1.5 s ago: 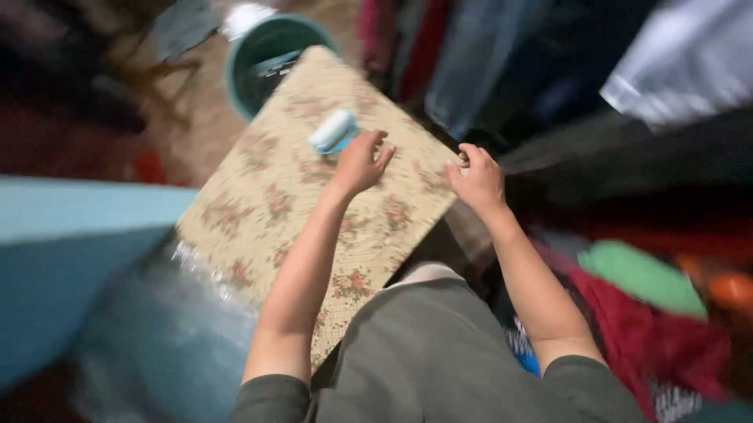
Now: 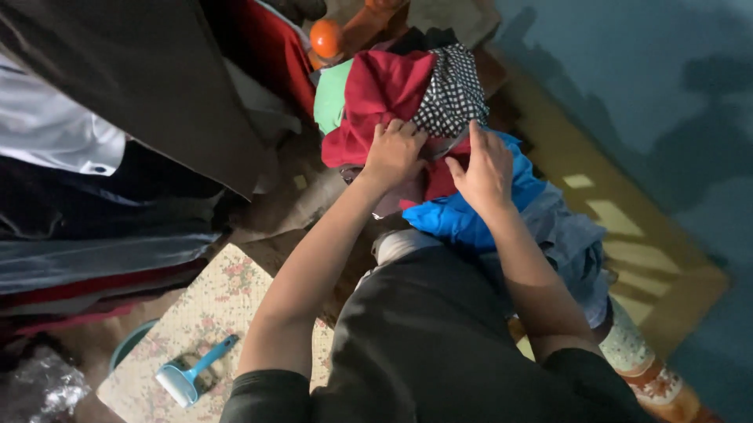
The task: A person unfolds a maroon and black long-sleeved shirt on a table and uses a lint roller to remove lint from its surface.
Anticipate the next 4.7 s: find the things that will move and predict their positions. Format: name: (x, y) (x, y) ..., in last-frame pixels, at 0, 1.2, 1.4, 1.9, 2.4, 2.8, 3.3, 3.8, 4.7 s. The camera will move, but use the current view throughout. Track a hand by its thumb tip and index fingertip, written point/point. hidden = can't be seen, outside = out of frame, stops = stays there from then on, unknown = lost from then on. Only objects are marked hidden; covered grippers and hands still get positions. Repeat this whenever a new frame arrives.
maroon and black long-sleeved shirt: (382, 103) outside outside outside outside outside outside outside outside
left hand: (423, 165)/(424, 139) outside outside outside outside outside outside outside outside
right hand: (449, 160)/(473, 121) (118, 348)/(87, 357) outside outside outside outside outside outside outside

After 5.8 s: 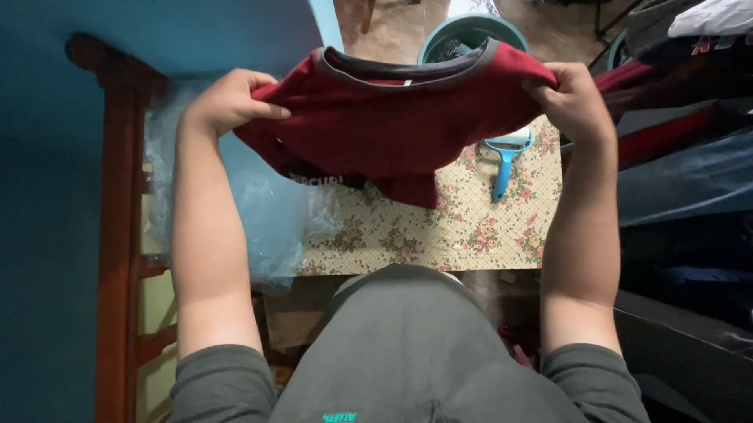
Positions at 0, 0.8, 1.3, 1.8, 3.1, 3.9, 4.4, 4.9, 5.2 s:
maroon and black long-sleeved shirt: (394, 127) (421, 142) (407, 135) (402, 138) (404, 143) (400, 146) (400, 147) (403, 145) (409, 158)
left hand: (287, 116)/(288, 107) (264, 82)/(260, 86) (351, 160)/(330, 138) (346, 185)/(319, 164) (339, 161)/(332, 172) (332, 169)/(330, 169) (349, 172)/(341, 173) (327, 175)/(325, 186) (345, 207)/(339, 216)
right hand: (525, 78)/(531, 101) (564, 91)/(556, 84) (464, 165)/(474, 142) (442, 182)/(450, 179) (439, 185)/(441, 180) (451, 207)/(449, 199) (447, 206)/(444, 201) (465, 192)/(467, 185) (463, 209)/(465, 204)

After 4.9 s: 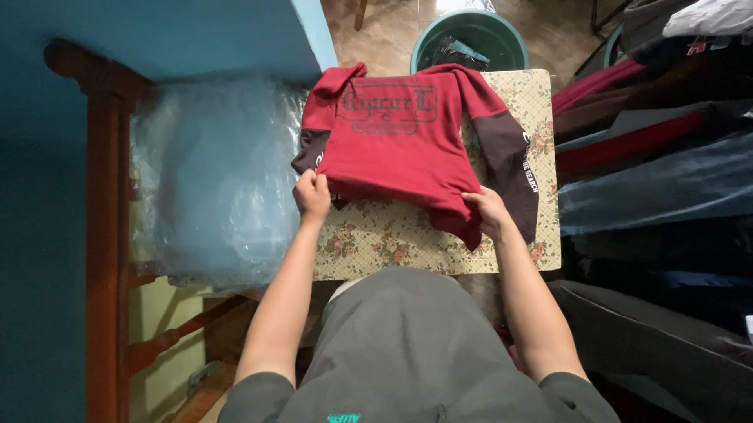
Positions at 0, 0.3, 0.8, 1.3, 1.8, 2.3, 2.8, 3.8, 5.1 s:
maroon and black long-sleeved shirt: (395, 147) (402, 160) (405, 156) (407, 161) (404, 161) (403, 163) (403, 161) (399, 170) (399, 171)
blue lint roller: (490, 184) (490, 184) (490, 184) (490, 184) (490, 184) (490, 184) (491, 164) (481, 174) (481, 175)
left hand: (319, 178)/(316, 189) (338, 209)/(333, 218) (346, 219)/(338, 224) (343, 212)/(339, 215) (340, 196)/(337, 199) (339, 205)/(328, 205) (347, 212)/(345, 213) (324, 203)/(313, 202) (334, 214)/(336, 220)
right hand: (459, 193)/(461, 186) (457, 211)/(459, 205) (469, 229)/(474, 227) (497, 186)/(507, 185) (503, 175)/(516, 170) (514, 152)/(532, 146) (469, 188)/(479, 186) (479, 204)/(488, 194) (463, 207)/(480, 194)

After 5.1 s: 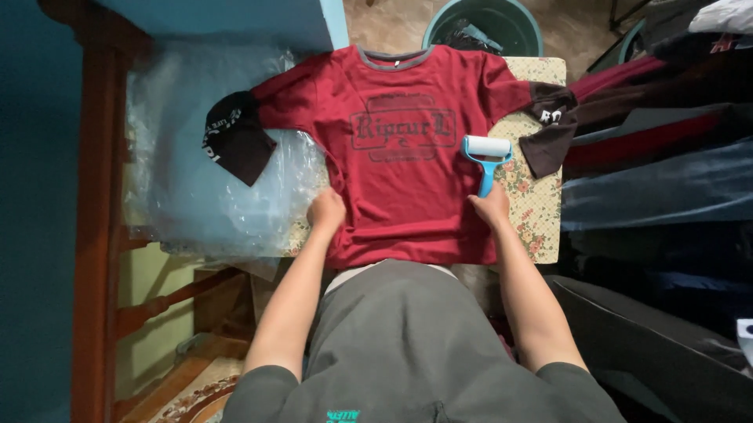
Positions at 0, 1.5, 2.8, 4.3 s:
blue lint roller: (488, 165) (439, 182) stops
left hand: (336, 194)/(336, 201) (323, 244)/(308, 238) (325, 207)/(313, 214) (273, 61)/(268, 61)
right hand: (466, 196)/(484, 185) (439, 195)/(443, 200) (479, 197)/(494, 189) (526, 107)/(528, 107)

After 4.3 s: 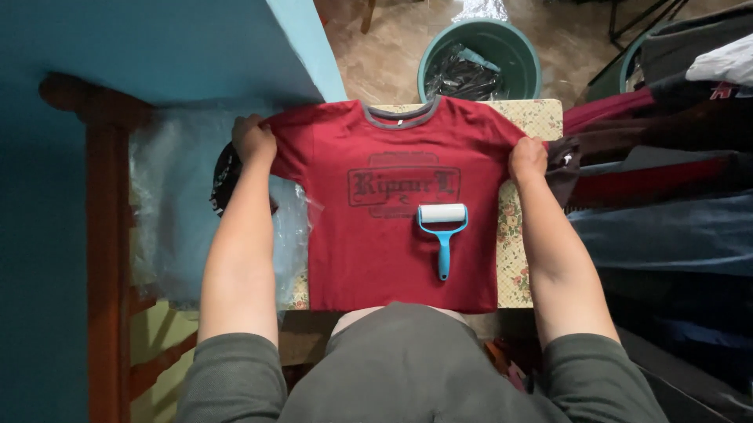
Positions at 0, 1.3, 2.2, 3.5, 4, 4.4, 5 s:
left hand: (266, 125)/(262, 125) (266, 131)/(262, 129) (256, 130)/(266, 136) (349, 146)/(336, 118) (350, 150)/(337, 114) (348, 138)/(334, 108) (385, 188)/(384, 159)
right hand: (521, 151)/(523, 150) (531, 176)/(540, 177) (553, 141)/(568, 141) (487, 135)/(488, 122) (478, 142)/(491, 136) (481, 135)/(492, 129) (471, 158)/(486, 138)

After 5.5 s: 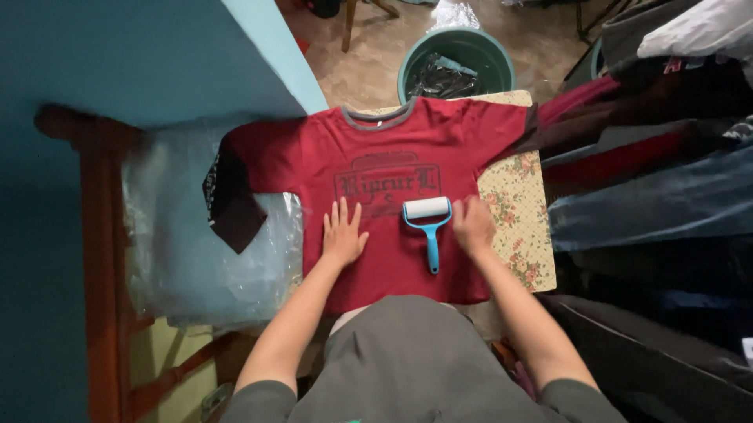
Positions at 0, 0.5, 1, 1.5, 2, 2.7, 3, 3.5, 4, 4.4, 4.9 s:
blue lint roller: (429, 227) (431, 208) (438, 123) (444, 195) (455, 169) (417, 207) (417, 140) (412, 176) (394, 171) (397, 133) (370, 199)
left hand: (367, 235)/(358, 205) (363, 242)/(342, 203) stops
right hand: (453, 201)/(465, 208) (431, 224)/(436, 223) (436, 133)/(440, 134) (446, 212)/(452, 205) (456, 183)/(457, 182) (416, 227)/(418, 218) (417, 154)/(419, 153) (407, 201)/(414, 198) (394, 189)/(396, 186) (393, 149)/(400, 144) (372, 218)/(375, 211)

